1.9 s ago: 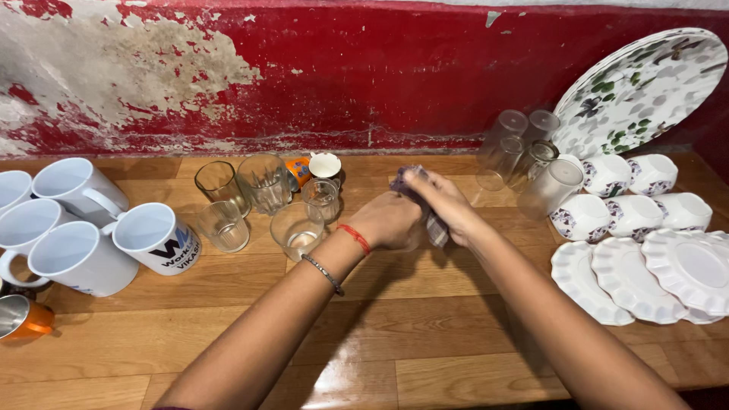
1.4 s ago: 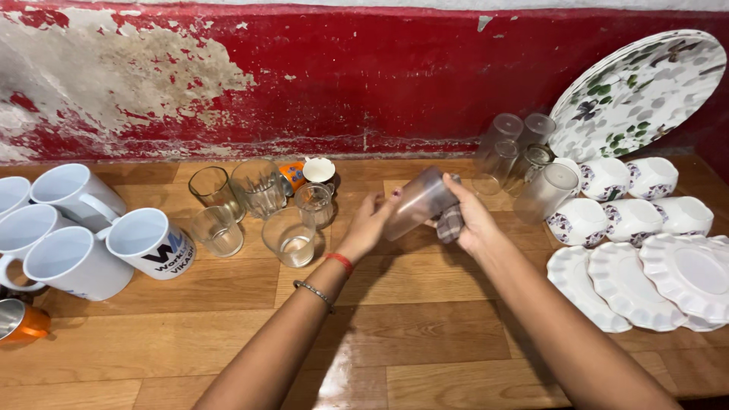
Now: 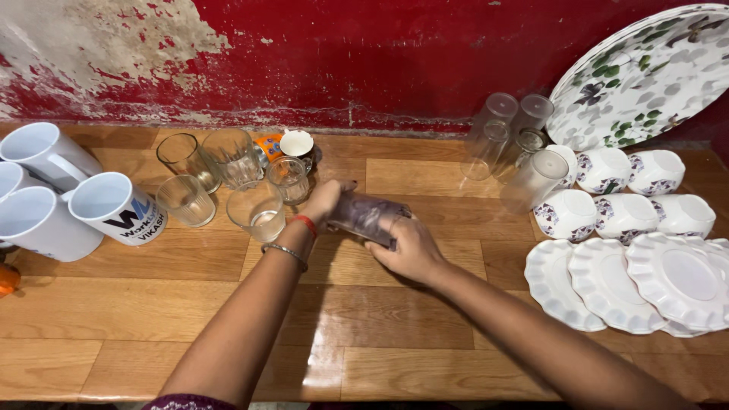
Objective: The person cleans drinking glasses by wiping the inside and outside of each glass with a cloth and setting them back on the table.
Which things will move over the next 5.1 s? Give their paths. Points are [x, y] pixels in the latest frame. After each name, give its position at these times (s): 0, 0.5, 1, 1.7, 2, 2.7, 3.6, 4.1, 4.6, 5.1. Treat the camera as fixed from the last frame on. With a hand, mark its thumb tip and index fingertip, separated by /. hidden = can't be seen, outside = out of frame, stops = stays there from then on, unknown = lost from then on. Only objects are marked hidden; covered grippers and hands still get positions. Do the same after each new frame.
frosted plastic tumbler: [369, 218] [378, 184] [369, 188] [370, 181] [373, 176] [376, 175] [365, 183] [349, 176] [348, 168] [334, 161]
purple checked cloth: [374, 219] [382, 188] [371, 188] [372, 182] [376, 178] [379, 178] [367, 185] [347, 176] [347, 169] [354, 166]
left hand: [350, 183]/[353, 197] [359, 161]/[357, 145] [348, 160]/[357, 174] [350, 155]/[365, 171] [354, 150]/[355, 156] [357, 160]/[357, 151] [351, 148]/[350, 183] [335, 142]/[339, 165] [335, 147]/[338, 138] [319, 128]/[323, 142]
right hand: [373, 247]/[372, 235] [392, 177]/[380, 177] [374, 218]/[373, 207] [375, 205]/[369, 186] [377, 188]/[375, 170] [384, 180]/[381, 168] [378, 215]/[364, 192] [325, 210]/[331, 167] [343, 170]/[344, 151] [347, 166]/[351, 173]

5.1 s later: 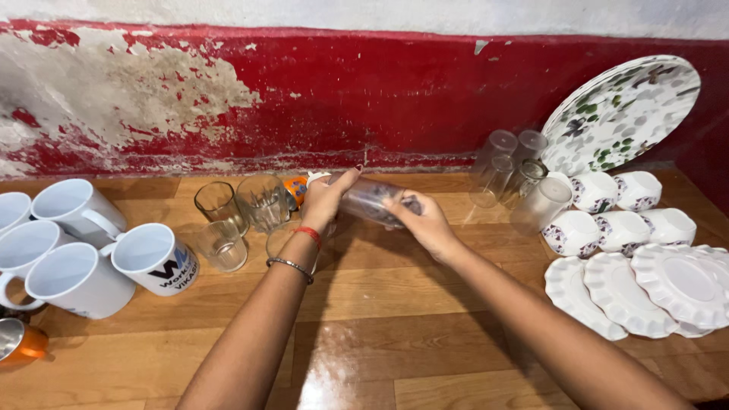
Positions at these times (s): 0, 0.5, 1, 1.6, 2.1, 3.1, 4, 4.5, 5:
frosted plastic tumbler: [370, 200] [373, 176] [471, 165] [509, 189] [514, 196] [509, 197] [506, 202] stops
purple checked cloth: [391, 204] [392, 302] stops
left hand: [355, 172]/[355, 184] [376, 161]/[351, 141] [496, 175]/[480, 132] [529, 195]/[505, 159] [535, 201]/[511, 166] [529, 210]/[505, 178] [513, 198]/[481, 168] [393, 166]/[381, 154] [200, 192]/[197, 172]
right hand: [386, 204]/[387, 210] [397, 263]/[401, 257] [467, 193]/[480, 146] [533, 205]/[537, 159] [549, 211]/[553, 169] [547, 213]/[556, 169] [550, 190]/[573, 142] [404, 191]/[410, 149] [235, 225]/[230, 187]

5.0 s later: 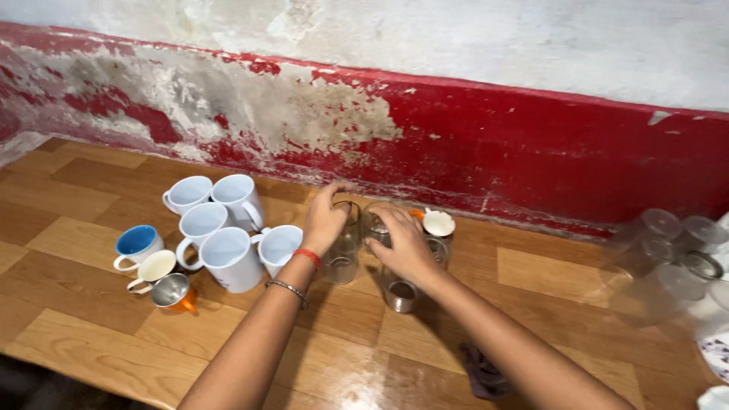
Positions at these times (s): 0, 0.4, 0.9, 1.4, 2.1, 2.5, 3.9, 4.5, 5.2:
purple checked cloth: [484, 371] [484, 371] [484, 371] [484, 371] [484, 371] [500, 366] [573, 273] [498, 331] [511, 285]
amber-tinted drinking glass: [346, 225] [347, 223] [351, 193] [457, 222] [498, 278] [507, 271] [499, 282] [503, 300] [488, 292]
left hand: [345, 205]/[346, 187] [324, 230]/[333, 211] [344, 201]/[332, 190] [451, 230]/[446, 214] [498, 292]/[499, 279] [527, 294]/[531, 275] [492, 258]/[507, 271] [492, 254]/[500, 286] [488, 265]/[495, 279]
right hand: [370, 242]/[374, 208] [351, 236]/[345, 220] [352, 206]/[347, 189] [445, 239]/[465, 189] [500, 297]/[519, 251] [497, 359]/[505, 333] [563, 259]/[569, 258] [498, 264]/[504, 289] [509, 269]/[507, 278]

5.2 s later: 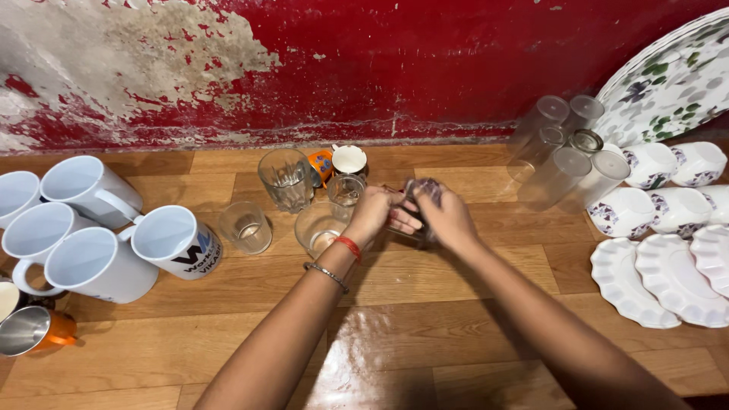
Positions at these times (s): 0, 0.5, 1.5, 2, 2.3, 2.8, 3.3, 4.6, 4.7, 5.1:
purple checked cloth: [425, 205] [399, 186] [413, 196] [430, 187] [454, 200] [437, 230] [392, 186] [458, 218] [461, 210] [457, 203]
amber-tinted drinking glass: [408, 216] [431, 208] [437, 232] [423, 213] [425, 205] [430, 230] [432, 197] [437, 238] [441, 220] [433, 208]
left hand: [400, 191]/[410, 204] [372, 146]/[386, 166] [450, 186]/[454, 214] [405, 177]/[423, 183] [417, 222]/[432, 207] [437, 222]/[437, 234] [350, 160]/[408, 175] [448, 182]/[441, 193] [429, 178]/[424, 173] [401, 198]/[420, 210]
right hand: [419, 190]/[420, 200] [397, 184]/[394, 175] [415, 179]/[419, 187] [430, 204]/[440, 185] [469, 179]/[444, 187] [426, 197]/[423, 215] [390, 195]/[396, 180] [444, 181]/[434, 194] [451, 186]/[448, 191] [463, 190]/[455, 189]

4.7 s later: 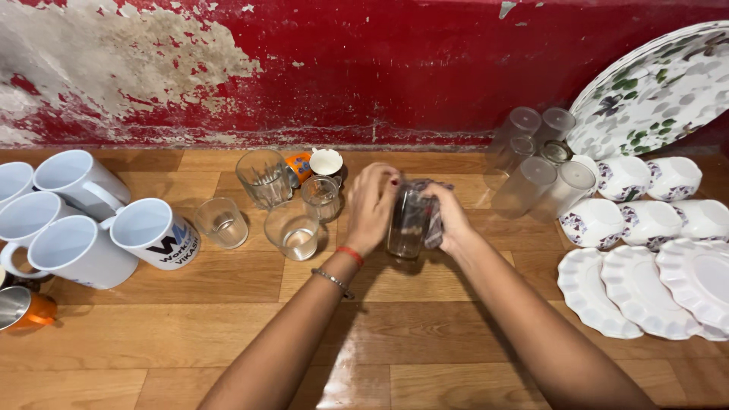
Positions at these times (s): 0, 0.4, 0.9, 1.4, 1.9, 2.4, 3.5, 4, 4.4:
purple checked cloth: [432, 214] [428, 208] [422, 214] [391, 248] [411, 225] [424, 227] [383, 224] [397, 221] [383, 201]
amber-tinted drinking glass: [409, 222] [405, 211] [390, 224] [384, 242] [403, 215] [404, 216] [385, 224] [382, 207] [377, 200]
left hand: [393, 180]/[392, 176] [374, 200]/[395, 213] [358, 204]/[369, 216] [372, 218]/[380, 232] [382, 184]/[384, 196] [388, 196]/[385, 188] [370, 193]/[371, 214] [361, 179]/[363, 191] [355, 172]/[368, 189]
right hand: [422, 191]/[419, 195] [433, 195]/[427, 194] [418, 212]/[423, 202] [404, 274]/[392, 257] [406, 222]/[404, 211] [421, 192]/[399, 202] [389, 252]/[390, 232] [376, 208]/[376, 196] [372, 221]/[372, 201]

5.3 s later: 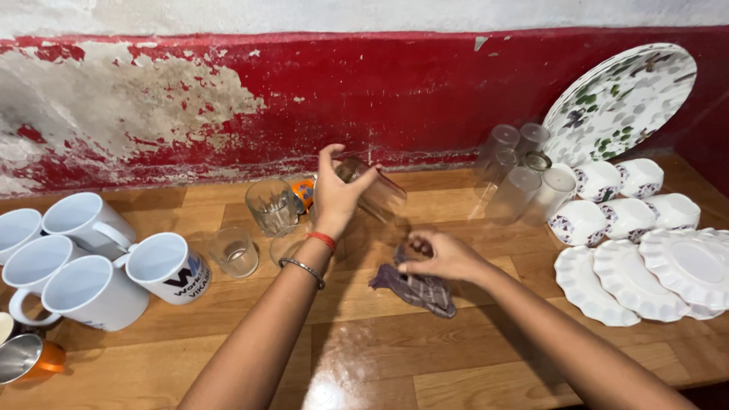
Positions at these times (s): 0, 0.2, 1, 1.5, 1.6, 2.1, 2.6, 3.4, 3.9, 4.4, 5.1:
purple checked cloth: [415, 285] [397, 287] stops
amber-tinted drinking glass: [374, 190] [400, 191] [541, 198] [569, 213] [569, 215] [567, 216] [568, 216] [560, 223] stops
left hand: [376, 169]/[344, 148] [416, 186]/[380, 141] [566, 209]/[554, 166] [602, 230]/[587, 190] [600, 231]/[581, 194] [586, 233]/[561, 201] [582, 234]/[555, 208] [493, 188]/[481, 188] [346, 196]/[344, 193] [251, 224]/[248, 204] [261, 214]/[248, 186]
right hand: [400, 272]/[406, 247] [414, 237]/[425, 190] [554, 228]/[540, 174] [589, 231]/[575, 193] [588, 234]/[576, 194] [591, 240]/[590, 196] [597, 234]/[589, 194] [511, 192]/[508, 176] [367, 212]/[360, 196] [278, 226]/[273, 196] [273, 206]/[275, 197]

